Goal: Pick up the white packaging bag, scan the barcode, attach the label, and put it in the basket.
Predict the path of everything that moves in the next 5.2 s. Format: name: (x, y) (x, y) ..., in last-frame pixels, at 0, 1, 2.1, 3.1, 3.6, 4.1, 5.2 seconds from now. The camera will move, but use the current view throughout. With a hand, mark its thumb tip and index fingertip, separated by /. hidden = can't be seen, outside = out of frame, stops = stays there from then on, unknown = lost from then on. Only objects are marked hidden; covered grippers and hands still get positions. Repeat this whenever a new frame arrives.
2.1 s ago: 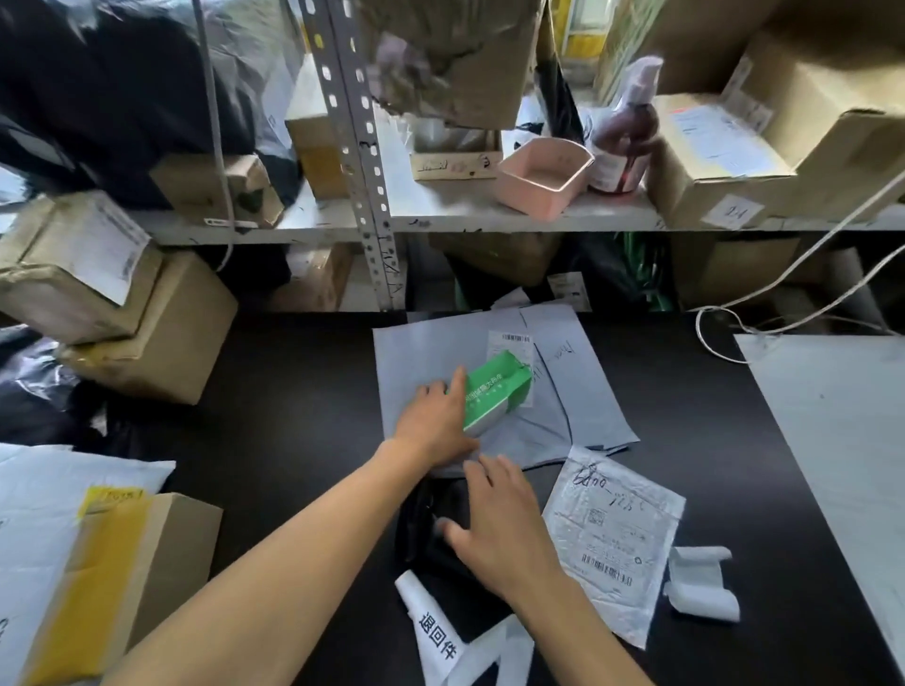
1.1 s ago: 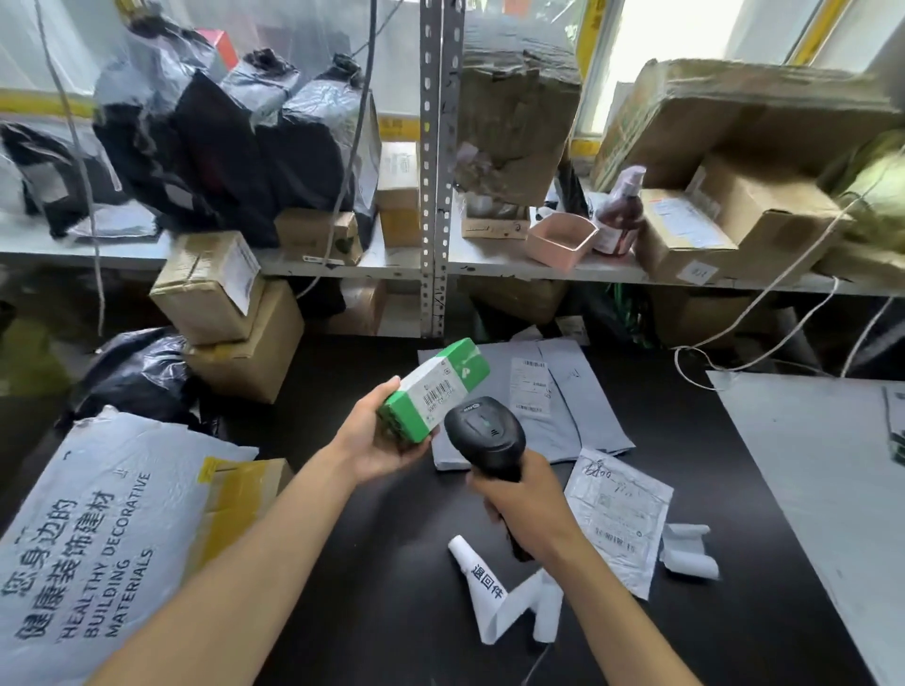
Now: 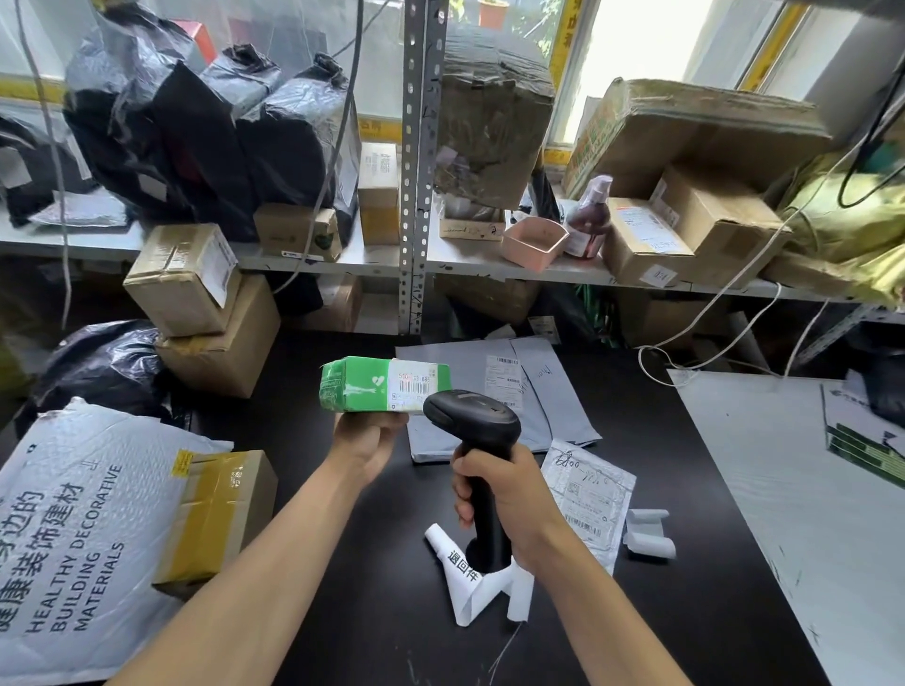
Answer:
green and white box: (385, 385) (394, 452) (356, 575) (350, 621) stops
black barcode scanner: (479, 455) (471, 453) (484, 489) stops
long white label backing strip: (478, 583) (478, 583) (438, 537) (411, 550) (406, 587) (411, 611) (469, 619)
white sticker with black characters: (462, 566) (462, 566) (442, 536) (393, 543) hidden hidden (463, 617)
left hand: (407, 424)/(397, 382) (376, 466)/(384, 456) (344, 578)/(337, 526) (376, 544)/(367, 527) (362, 569)/(358, 543) (405, 590)/(411, 555) (473, 579)/(468, 580)
right hand: (455, 471)/(456, 475) (471, 487)/(477, 467) (441, 556)/(442, 537) (409, 534)/(410, 542) (433, 597)/(418, 579) (434, 616)/(441, 578) (460, 617)/(471, 604)

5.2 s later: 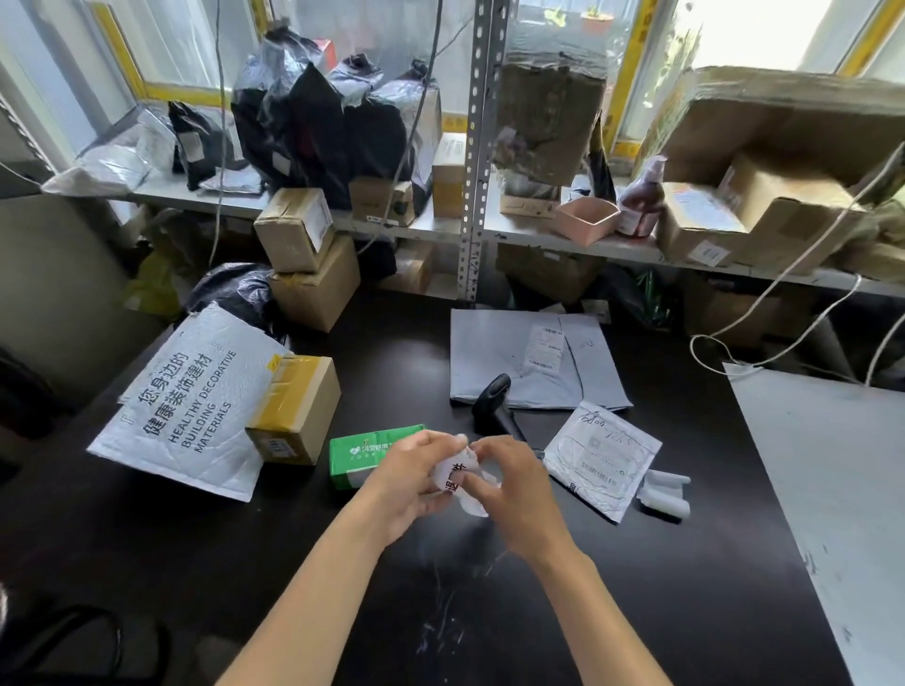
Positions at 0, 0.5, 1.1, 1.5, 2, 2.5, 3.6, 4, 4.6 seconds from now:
green and white box: (372, 455) (372, 455) (372, 455) (372, 455) (372, 455) (372, 455) (372, 455) (402, 432) (429, 400)
long white label backing strip: (462, 478) (481, 463) (500, 456) (503, 446) (497, 459) (485, 445) (500, 432) stops
white sticker with black characters: (458, 474) (472, 442) hidden hidden hidden hidden (497, 402) (508, 403) (489, 409)
left hand: (466, 437)/(465, 445) (479, 386)/(475, 396) (495, 409)/(504, 406) (505, 407)/(502, 396) (505, 394)/(503, 396) (499, 396)/(497, 403) (435, 443)/(428, 381) (401, 449)/(379, 422) (408, 408)/(428, 412)
right hand: (455, 472)/(465, 466) (478, 443)/(492, 456) (511, 428)/(495, 422) (501, 417)/(495, 417) (499, 408)/(496, 414) (498, 408)/(496, 419) (502, 409)/(498, 418) (498, 413)/(511, 414) (490, 412)/(493, 397)

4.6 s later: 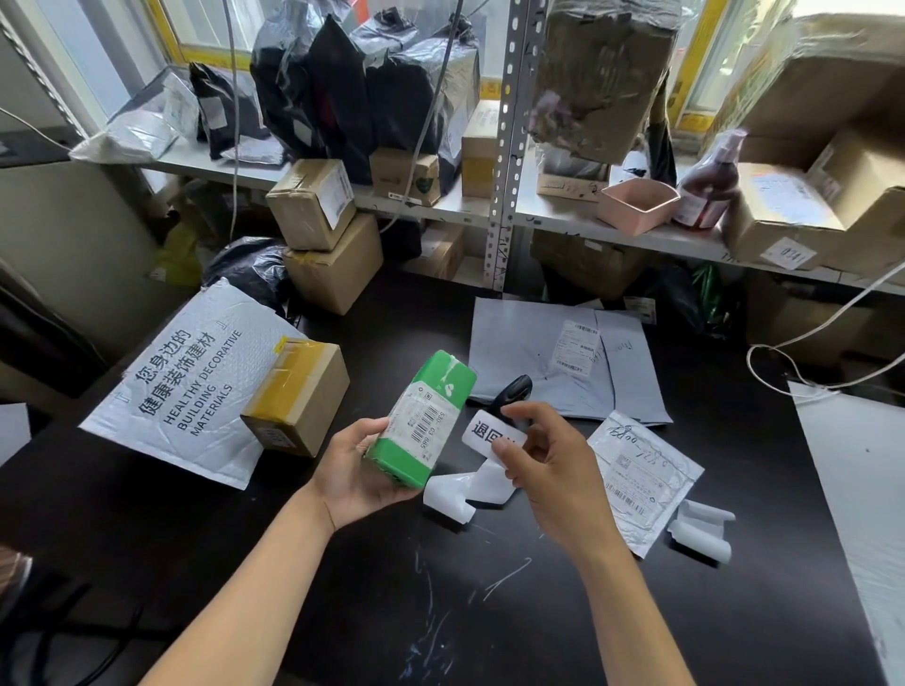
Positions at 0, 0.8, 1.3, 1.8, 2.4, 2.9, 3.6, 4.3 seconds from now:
green and white box: (423, 419) (451, 415) (432, 423) (453, 415) (461, 414) (458, 419) (462, 427) (533, 560)
white sticker with black characters: (492, 436) (456, 451) (504, 432) (474, 444) (487, 440) (492, 443) (486, 444) (550, 567)
left hand: (400, 423)/(429, 423) (424, 415)/(466, 419) (453, 441)/(469, 409) (467, 425)/(481, 426) (466, 427)/(477, 410) (484, 444)/(476, 413) (483, 435)/(483, 420) (474, 509)/(475, 441)
right hand: (493, 439)/(497, 423) (459, 446)/(465, 447) (500, 423)/(511, 422) (475, 432)/(492, 442) (499, 428)/(505, 436) (495, 424)/(508, 423) (468, 466)/(507, 414) (583, 586)/(601, 540)

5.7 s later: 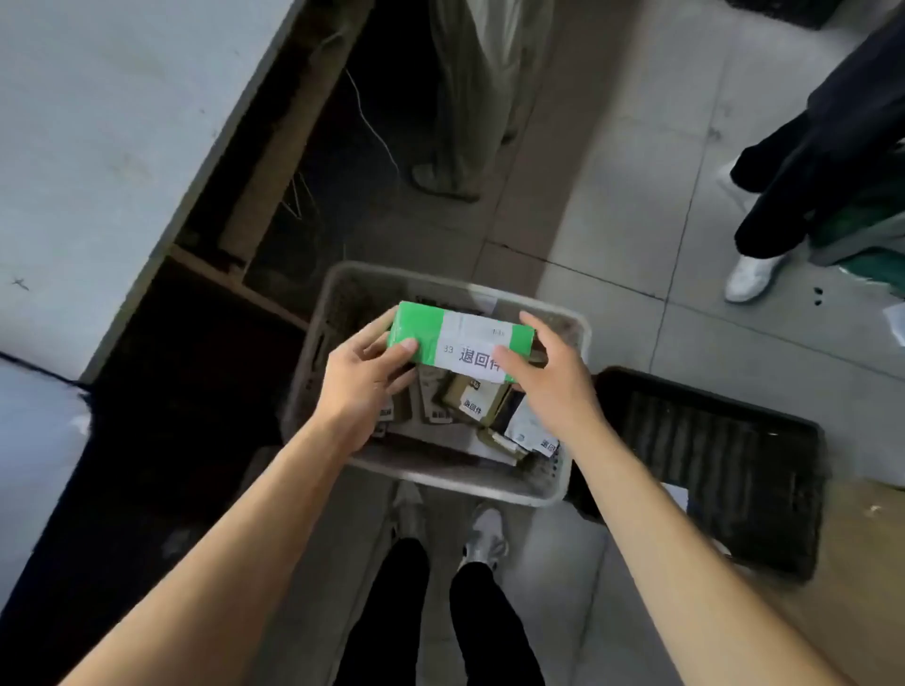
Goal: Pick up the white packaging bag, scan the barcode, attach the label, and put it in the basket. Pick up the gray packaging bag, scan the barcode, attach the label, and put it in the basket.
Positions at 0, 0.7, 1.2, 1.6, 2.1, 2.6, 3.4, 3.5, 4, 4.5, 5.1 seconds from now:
green and white box: (461, 342) (483, 381) (481, 387) (481, 387) hidden hidden hidden hidden hidden hidden hidden
white sticker with black characters: (478, 358) (489, 392) hidden hidden hidden hidden hidden hidden hidden hidden hidden
left hand: (411, 346)/(404, 311) (461, 367)/(453, 350) (441, 380)/(441, 331) outside unknown
right hand: (496, 346)/(519, 311) (495, 387)/(499, 399) (496, 390)/(501, 353) outside unknown

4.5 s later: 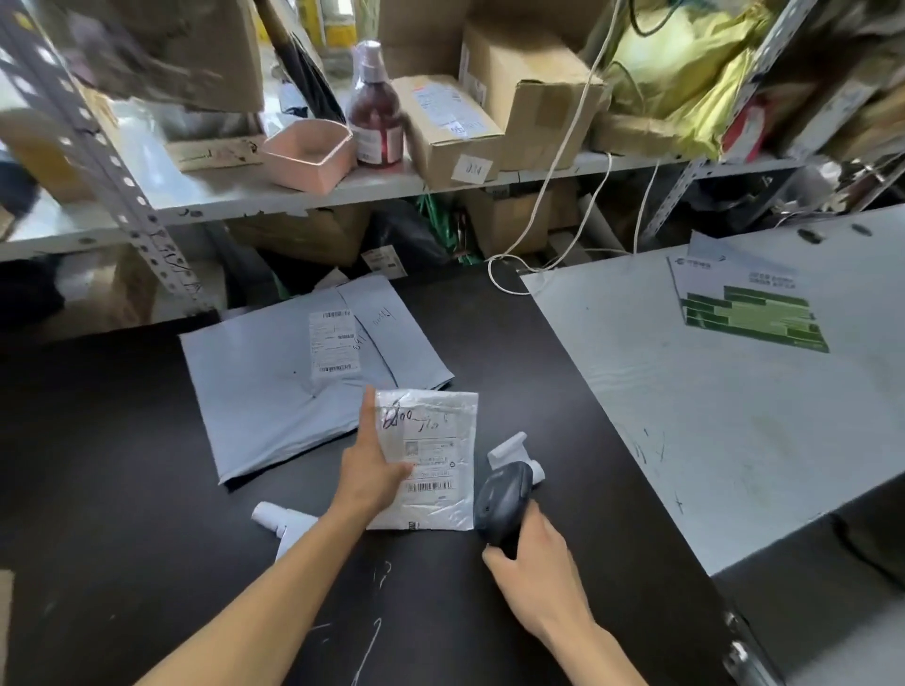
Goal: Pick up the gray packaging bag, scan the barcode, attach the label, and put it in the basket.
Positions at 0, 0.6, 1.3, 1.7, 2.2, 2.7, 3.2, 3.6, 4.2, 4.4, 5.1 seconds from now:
black barcode scanner: (505, 509) (312, 480) outside outside outside (151, 443) (343, 476) (366, 469) stops
long white label backing strip: (287, 528) (287, 528) (287, 528) (287, 528) (287, 528) (287, 528) (287, 528) (278, 576) (255, 583) (261, 577) (243, 614)
white packaging bag: (423, 460) (175, 510) outside outside outside outside (124, 656) (142, 631) (118, 656) stops
white sticker with black characters: hidden hidden hidden hidden hidden hidden hidden hidden (232, 571) (194, 617) (136, 603)
left hand: (409, 464)/(373, 383) (209, 537)/(215, 504) outside outside outside outside outside/(93, 671) (95, 680)/(46, 661) (222, 558)/(203, 561) (176, 625)/(169, 588) (131, 610)/(102, 596)
right hand: (490, 541)/(501, 514) (250, 520)/(263, 499) outside outside outside (117, 499)/(111, 482) (359, 500)/(353, 477) (265, 539)/(290, 518) (210, 596)/(200, 564) (238, 543)/(214, 550) (165, 600)/(192, 591)

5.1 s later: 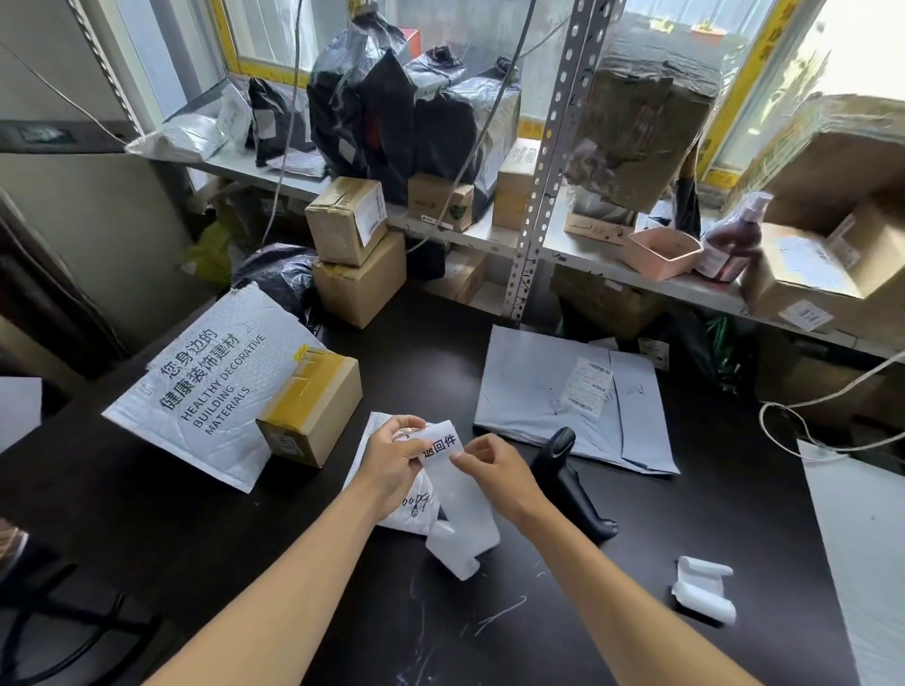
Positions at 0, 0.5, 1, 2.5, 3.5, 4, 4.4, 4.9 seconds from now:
long white label backing strip: (460, 505) (462, 498) (482, 489) (500, 475) (500, 475) (500, 475) hidden hidden
white packaging bag: (394, 474) (394, 474) (394, 474) (394, 474) (388, 473) (626, 677) outside outside
white sticker with black characters: (437, 444) hidden hidden (383, 502) (373, 514) outside outside outside
left hand: (429, 447)/(426, 428) (468, 451)/(468, 448) (463, 439)/(468, 450) (366, 492)/(364, 498) (356, 513)/(360, 491) outside/(599, 669) outside outside
right hand: (453, 453)/(463, 461) (470, 451)/(463, 456) (495, 455)/(485, 460) (386, 498)/(404, 506) (389, 522)/(410, 512) outside outside outside

